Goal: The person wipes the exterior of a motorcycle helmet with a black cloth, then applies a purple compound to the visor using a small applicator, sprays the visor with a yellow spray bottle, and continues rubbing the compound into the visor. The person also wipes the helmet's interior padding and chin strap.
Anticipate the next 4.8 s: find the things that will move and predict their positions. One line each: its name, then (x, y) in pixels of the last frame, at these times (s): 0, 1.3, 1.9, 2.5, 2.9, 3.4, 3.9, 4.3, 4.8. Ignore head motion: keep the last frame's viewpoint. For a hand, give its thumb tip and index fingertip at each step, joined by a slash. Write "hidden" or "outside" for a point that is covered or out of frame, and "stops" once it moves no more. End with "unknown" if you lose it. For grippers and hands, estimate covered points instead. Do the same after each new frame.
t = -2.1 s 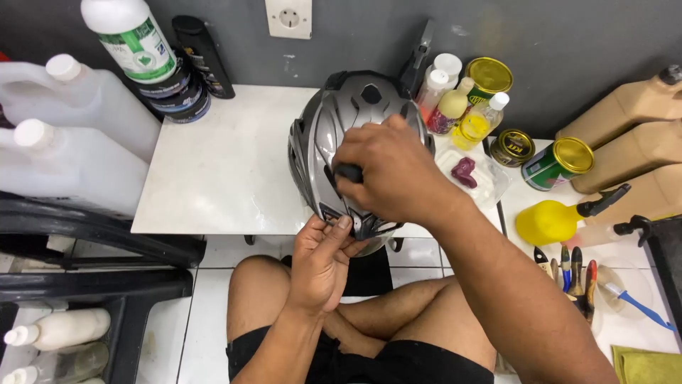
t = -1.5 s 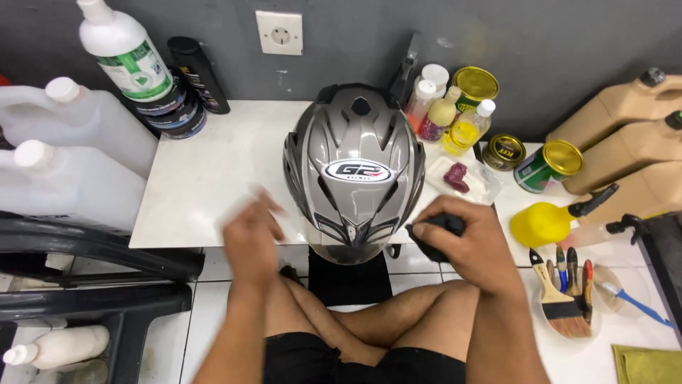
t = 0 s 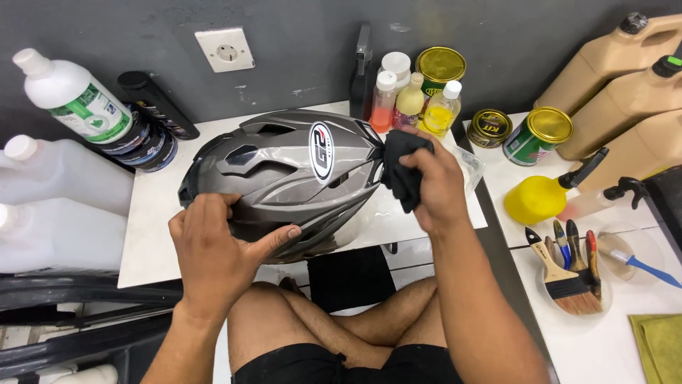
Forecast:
black cloth: (403, 166) (324, 204) (307, 235) (289, 276) (335, 160) (329, 163) (375, 163) (352, 122) (299, 246)
left hand: (295, 235)/(237, 203) (321, 252)/(266, 192) (306, 244)/(265, 193) (277, 228)/(266, 193) (274, 209)/(265, 190) (277, 206)/(268, 191) (290, 215)/(268, 192) (325, 243)/(263, 189) (279, 249)/(214, 171)
right hand: (404, 159)/(401, 133) (336, 206)/(316, 192) (300, 260)/(293, 243) (286, 294)/(284, 284) (331, 187)/(330, 153) (335, 182)/(330, 157) (374, 169)/(374, 144) (348, 127)/(348, 108) (302, 258)/(292, 248)

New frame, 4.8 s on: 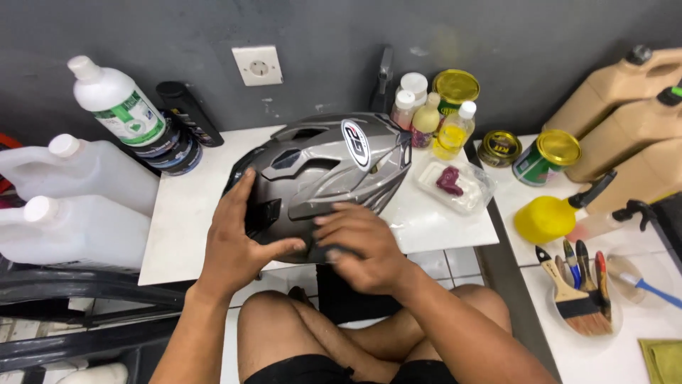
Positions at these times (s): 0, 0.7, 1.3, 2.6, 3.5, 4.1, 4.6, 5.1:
gray motorcycle helmet: (318, 183) (319, 181) (331, 175) (332, 164) stops
black cloth: (325, 245) (302, 261) (421, 183) (320, 163) (356, 205) (416, 198) (341, 277) (388, 219)
left hand: (303, 249)/(249, 173) (279, 193)/(251, 159) (317, 213)/(259, 180) (284, 195)/(270, 164) (340, 217)/(271, 169) (333, 218)/(274, 169) stops
right hand: (327, 257)/(318, 248) (309, 279)/(297, 264) (428, 184)/(441, 167) (304, 196)/(312, 160) (349, 229)/(365, 200) (423, 200)/(419, 189) (354, 278)/(345, 261) (381, 237)/(376, 224)

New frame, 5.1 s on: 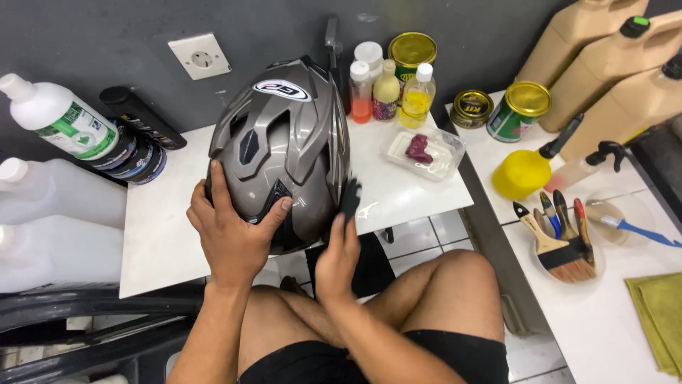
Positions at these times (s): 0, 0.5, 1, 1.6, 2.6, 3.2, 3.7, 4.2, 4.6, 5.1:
gray motorcycle helmet: (280, 153) (277, 153) (278, 152) (283, 153) (284, 157) (286, 177) (284, 175) (284, 172) (284, 176) (267, 184)
black cloth: (350, 199) (334, 121) (343, 243) (288, 239) (314, 225) (358, 164) (336, 230) (352, 184) (345, 243) (389, 213)
left hand: (286, 202)/(213, 161) (286, 204)/(214, 163) (283, 204)/(212, 163) (243, 211)/(211, 165) (280, 229)/(208, 157) (293, 216)/(221, 141) (286, 214)/(222, 144) (286, 209)/(222, 142) (281, 210)/(224, 144) (229, 220)/(179, 171)
right hand: (342, 218)/(340, 205) (338, 143)/(345, 118) (357, 228)/(357, 219) (282, 272)/(272, 253) (349, 216)/(335, 207) (368, 162)/(365, 152) (331, 255)/(327, 236) (340, 208)/(342, 197) (355, 245)/(353, 241) (402, 183)/(401, 187)

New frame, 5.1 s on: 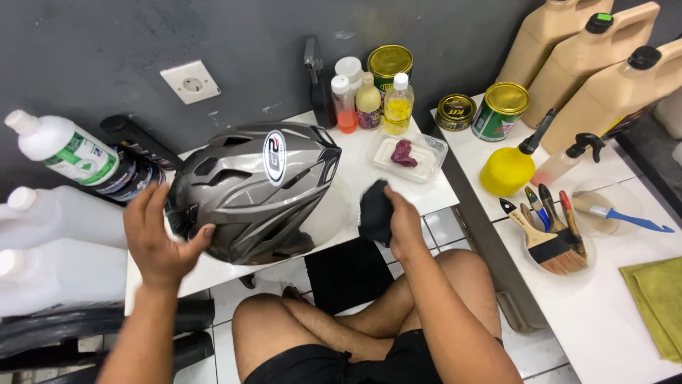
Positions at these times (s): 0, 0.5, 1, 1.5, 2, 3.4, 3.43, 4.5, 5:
black cloth: (374, 212) (342, 266) (344, 294) (333, 185) (311, 280) (326, 250) (325, 244) (330, 187) (272, 261)
left hand: (217, 227)/(167, 184) (203, 218)/(169, 197) (178, 271)/(195, 268) (243, 261)/(285, 257) (238, 261)/(280, 270) (227, 255)/(266, 271) (226, 255)/(265, 271) (227, 252)/(263, 268) (230, 246)/(274, 258)
right hand: (382, 182)/(385, 187) (342, 227)/(334, 234) (340, 282)/(339, 262) (330, 210)/(329, 196) (317, 289)/(312, 289) (342, 253)/(329, 250) (340, 245)/(328, 241) (336, 193)/(330, 183) (281, 266)/(270, 262)

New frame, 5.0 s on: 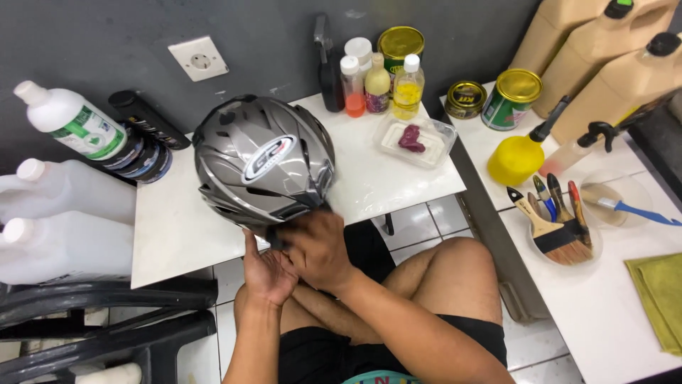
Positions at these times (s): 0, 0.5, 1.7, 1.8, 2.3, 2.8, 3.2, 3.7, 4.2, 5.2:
gray motorcycle helmet: (264, 165) (283, 154) (287, 144) (284, 144) (285, 145) (284, 148) (281, 151) (268, 151) (262, 153) (263, 150)
black cloth: (279, 235) (343, 187) (296, 215) (293, 213) (296, 215) (321, 225) (370, 176) (352, 172) (334, 150) (337, 205)
left hand: (238, 222)/(280, 235) (283, 225)/(323, 229) (266, 241)/(297, 234) (258, 247)/(287, 241) (277, 225)/(310, 220) (276, 225)/(312, 222) (285, 222)/(323, 225) (254, 218)/(288, 233) (241, 218)/(276, 237) (246, 217)/(282, 232)
right hand: (289, 240)/(277, 236) (336, 190)/(336, 179) (310, 233)/(299, 217) (330, 235)/(325, 215) (301, 222)/(291, 204) (316, 239)/(309, 239) (366, 189)/(369, 178) (349, 189)/(346, 178) (337, 162)/(336, 150) (333, 221)/(333, 208)

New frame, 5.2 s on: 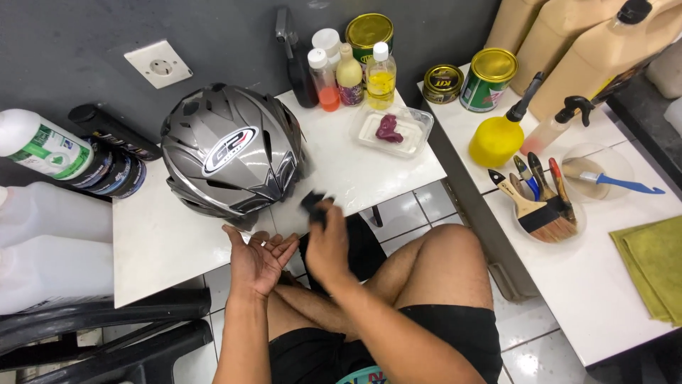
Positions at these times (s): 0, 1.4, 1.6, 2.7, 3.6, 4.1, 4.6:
black cloth: (315, 206) (268, 219) (316, 159) (354, 181) (361, 181) stops
small purple applicator: (390, 134) (390, 134) (390, 134) (390, 134) (390, 131) (389, 126) (403, 121)
left hand: (224, 227)/(263, 238) (237, 229)/(276, 236) (242, 226)/(282, 233) (243, 233)/(277, 235) (240, 237)/(279, 234) (231, 224)/(255, 230) (219, 236)/(268, 223)
right hand: (312, 224)/(311, 210) (276, 233)/(266, 226) (313, 173)/(304, 162) (365, 177)/(364, 166) (384, 142)/(390, 133) (394, 130)/(390, 125) (402, 129)/(403, 122)

